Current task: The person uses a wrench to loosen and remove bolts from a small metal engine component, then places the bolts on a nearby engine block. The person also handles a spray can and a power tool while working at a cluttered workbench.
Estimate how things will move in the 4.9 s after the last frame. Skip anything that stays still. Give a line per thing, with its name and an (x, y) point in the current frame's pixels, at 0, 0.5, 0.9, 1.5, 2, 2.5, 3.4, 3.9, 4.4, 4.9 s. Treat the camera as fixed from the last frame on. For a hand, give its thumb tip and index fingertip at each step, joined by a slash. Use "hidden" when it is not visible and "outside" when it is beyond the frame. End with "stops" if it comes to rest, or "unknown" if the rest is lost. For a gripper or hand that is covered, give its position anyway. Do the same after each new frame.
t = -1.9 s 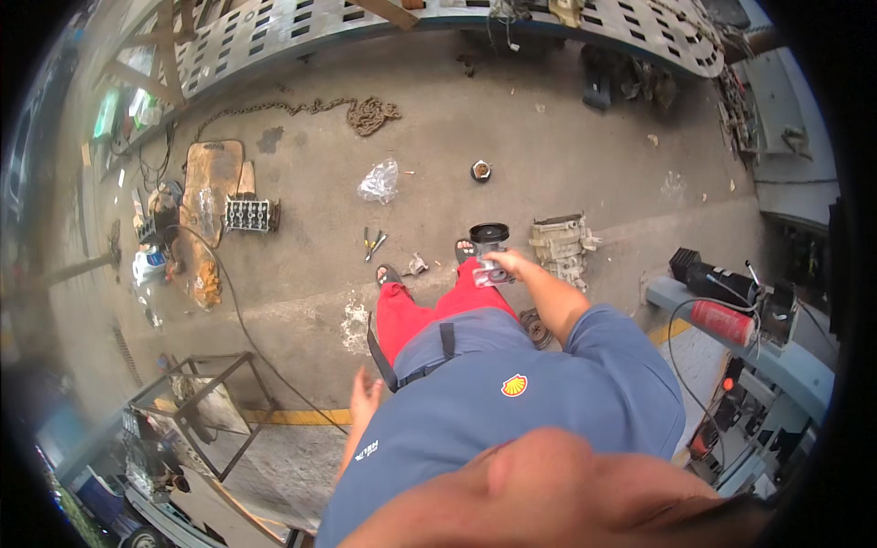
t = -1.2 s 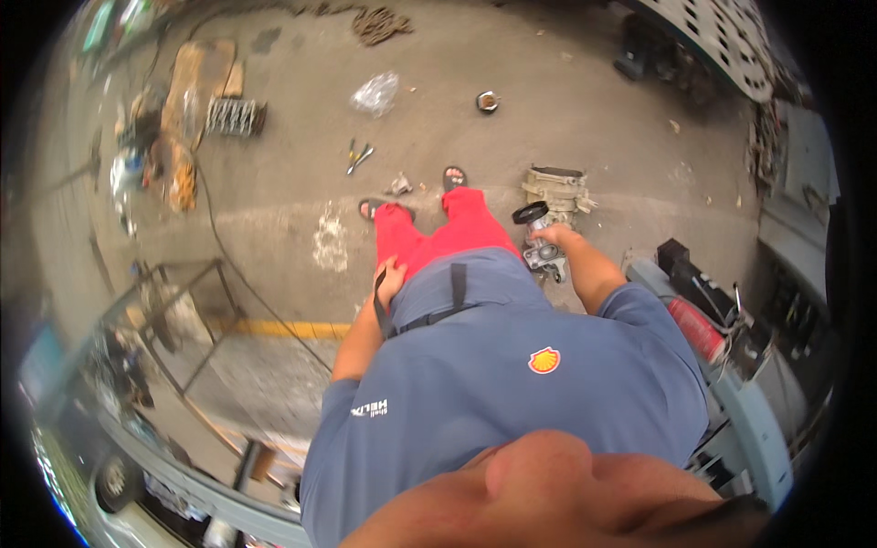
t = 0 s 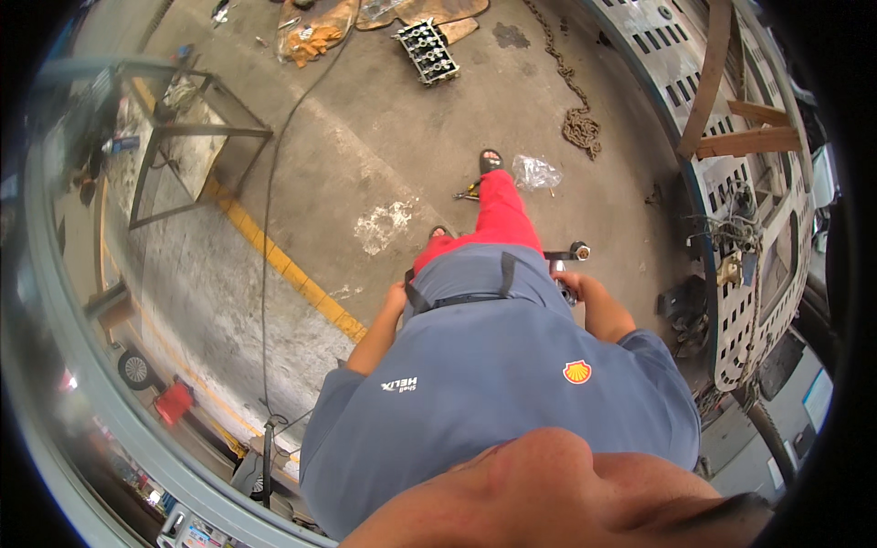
silver water pump with black pulley: (560, 273) (553, 243) (455, 314) (402, 315) (439, 332) (437, 335) (491, 345) (482, 322) (485, 322) (472, 322)
grey metal housing with rusty round port: (484, 245) (484, 245) (484, 245) (484, 245) (484, 245) (484, 245) (484, 245) (484, 245) (477, 247) (436, 227)
left hand: (411, 280)/(411, 284) (382, 235)/(376, 246) (345, 189)/(345, 185) (363, 193)/(363, 182) (330, 197)/(329, 200) (334, 224)/(331, 227) (376, 217)/(373, 210) (466, 252)/(471, 233) (472, 260)/(477, 244) (438, 244)/(435, 211)
right hand: (546, 278)/(548, 288) (551, 235)/(549, 250) (455, 307)/(446, 313) (402, 306)/(388, 313) (446, 328)/(432, 327) (443, 330)/(429, 327) (497, 346)/(486, 338) (485, 323)/(476, 320) (489, 323)/(478, 318) (478, 322)/(465, 314)

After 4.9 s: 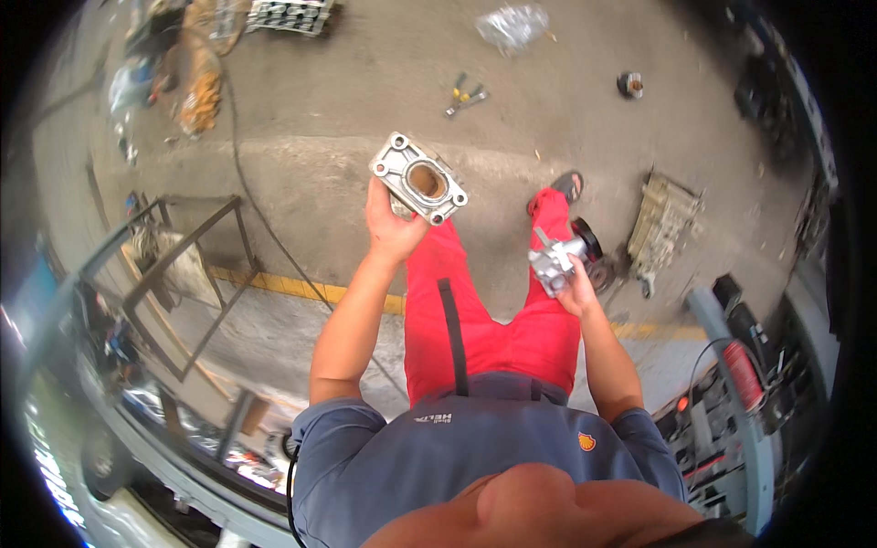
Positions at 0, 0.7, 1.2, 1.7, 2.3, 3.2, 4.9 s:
silver water pump with black pulley: (563, 256) (599, 221) (473, 96) (280, 134) (97, 266) (105, 309) (104, 307)
grey metal housing with rusty round port: (418, 179) (178, 366) (178, 396) (180, 388) (150, 380) (125, 381) (120, 350)
left hand: (437, 201)/(399, 161) (201, 375)/(177, 344) (178, 392)/(180, 384) (180, 384)/(182, 381) (147, 375)/(158, 380) (121, 371)/(128, 383) (129, 351)/(122, 354)
right hand: (570, 253)/(548, 250) (599, 231)/(600, 244) (466, 110)/(477, 133) (269, 150)/(293, 156) (94, 276)/(95, 254) (97, 307)/(94, 302) (115, 356)/(115, 348)

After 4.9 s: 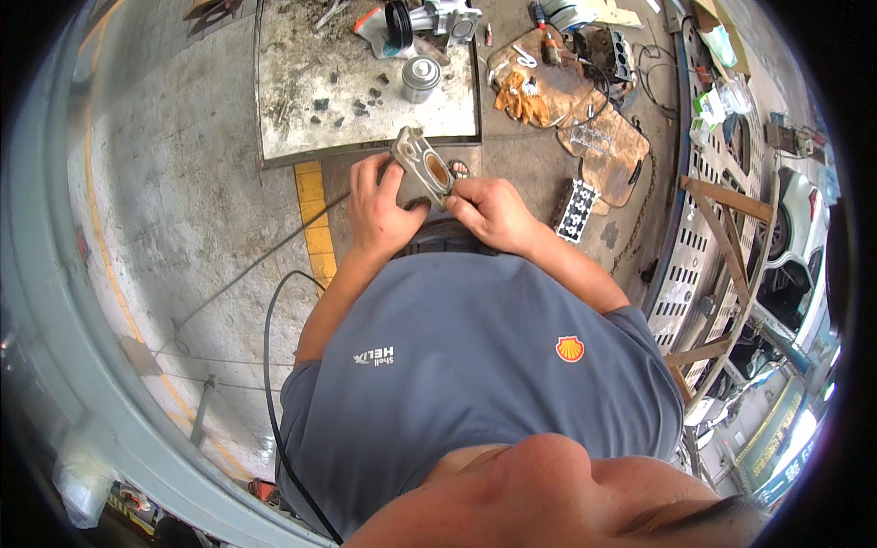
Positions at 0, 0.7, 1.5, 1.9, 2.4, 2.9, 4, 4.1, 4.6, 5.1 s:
grey metal housing with rusty round port: (423, 169) (445, 188) (454, 156) (466, 174) (457, 172) (479, 178) hidden hidden (606, 33) outside
left hand: (419, 194)/(406, 163) (429, 209)/(436, 184) (438, 177)/(465, 154) (450, 200)/(459, 154) (459, 200)/(438, 152) (483, 211)/(486, 174) unknown
right hand: (449, 204)/(461, 207) (469, 167)/(476, 154) (488, 150)/(490, 141) (484, 147)/(492, 144) (491, 146)/(492, 145) (522, 298)/(523, 301) (563, 273)/(559, 274) (561, 269)/(558, 271) (612, 165)/(608, 170) (628, 36)/(626, 39)

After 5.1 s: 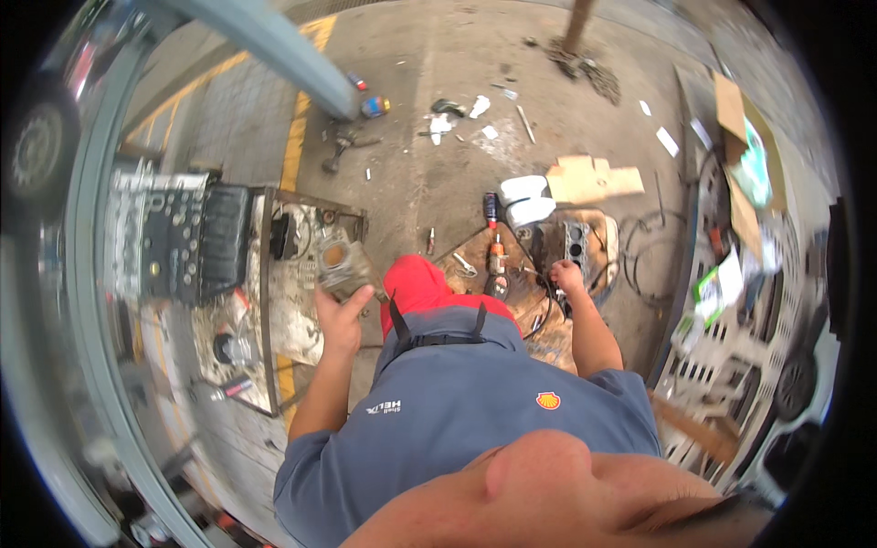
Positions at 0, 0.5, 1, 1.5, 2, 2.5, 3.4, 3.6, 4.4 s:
grey metal housing with rusty round port: (343, 269) (397, 103) (380, 12) outside outside outside (482, 57) (506, 61) hidden
left hand: (368, 285)/(340, 257) (411, 115)/(386, 106) (389, 9)/(372, 18) outside outside outside (471, 56)/(488, 63) (500, 68)/(512, 70) (502, 196)/(502, 191)
right hand: (552, 263)/(551, 265) (536, 169)/(538, 175) (577, 104)/(579, 110) outside outside outside (344, 78)/(345, 77) (341, 93)/(338, 90) (376, 250)/(376, 247)

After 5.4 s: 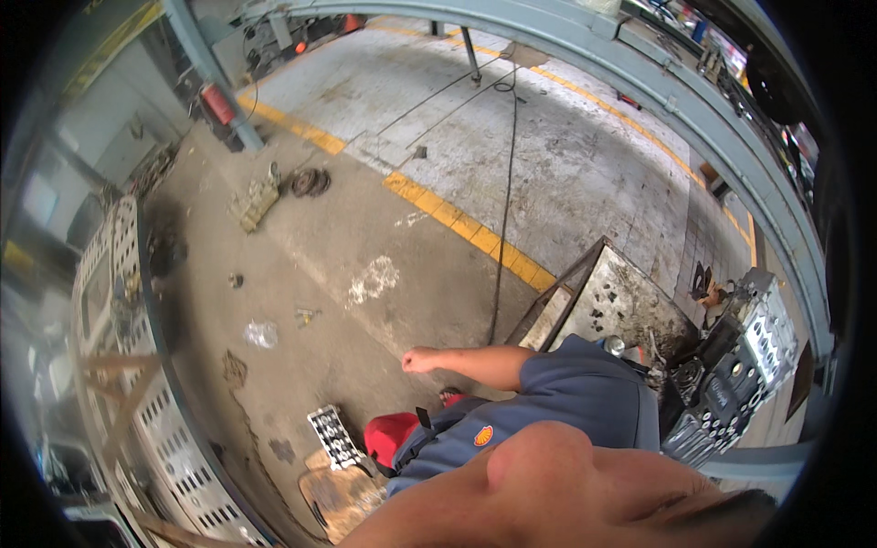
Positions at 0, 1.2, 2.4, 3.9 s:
grey metal housing with rusty round port: hidden hidden (443, 137) (521, 155)
silver slip-joint pliers: hidden hidden (680, 61) (501, 174)
left hand: (393, 461)/(386, 459) (295, 270)/(293, 269) (446, 139)/(447, 137) (506, 163)/(529, 145)
right hand: (403, 371)/(404, 370) (413, 234)/(418, 236) (685, 68)/(695, 74) (482, 180)/(498, 180)

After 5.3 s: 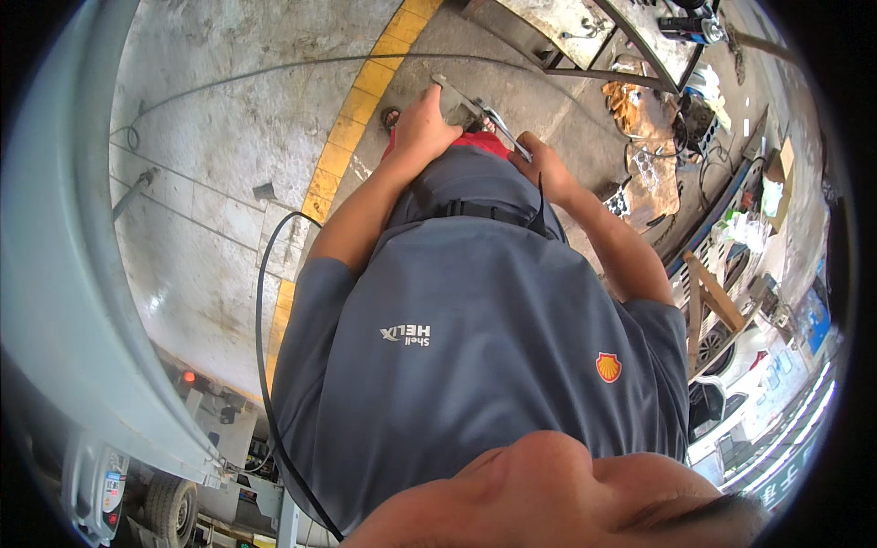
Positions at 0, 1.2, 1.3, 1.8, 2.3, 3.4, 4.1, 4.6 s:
grey metal housing with rusty round port: (455, 104) (438, 122) (437, 134) (438, 112) (450, 137) (476, 212) (478, 222) (475, 240)
silver slip-joint pliers: (504, 133) (488, 139) (479, 131) (485, 132) (486, 120) (497, 143) (492, 174) (500, 174)
left hand: (459, 129)/(438, 91) (431, 137)/(425, 105) (442, 145)/(444, 126) (433, 130)/(425, 96) (443, 131)/(468, 141) (404, 218)/(511, 220) (416, 255)/(494, 194) (400, 253)/(505, 228)
right hand: (509, 154)/(516, 148) (488, 158)/(496, 150) (484, 155)/(490, 143) (488, 154)/(495, 145) (495, 143)/(500, 132) (519, 128)/(522, 112) (523, 161)/(522, 141) (531, 154)/(531, 132)

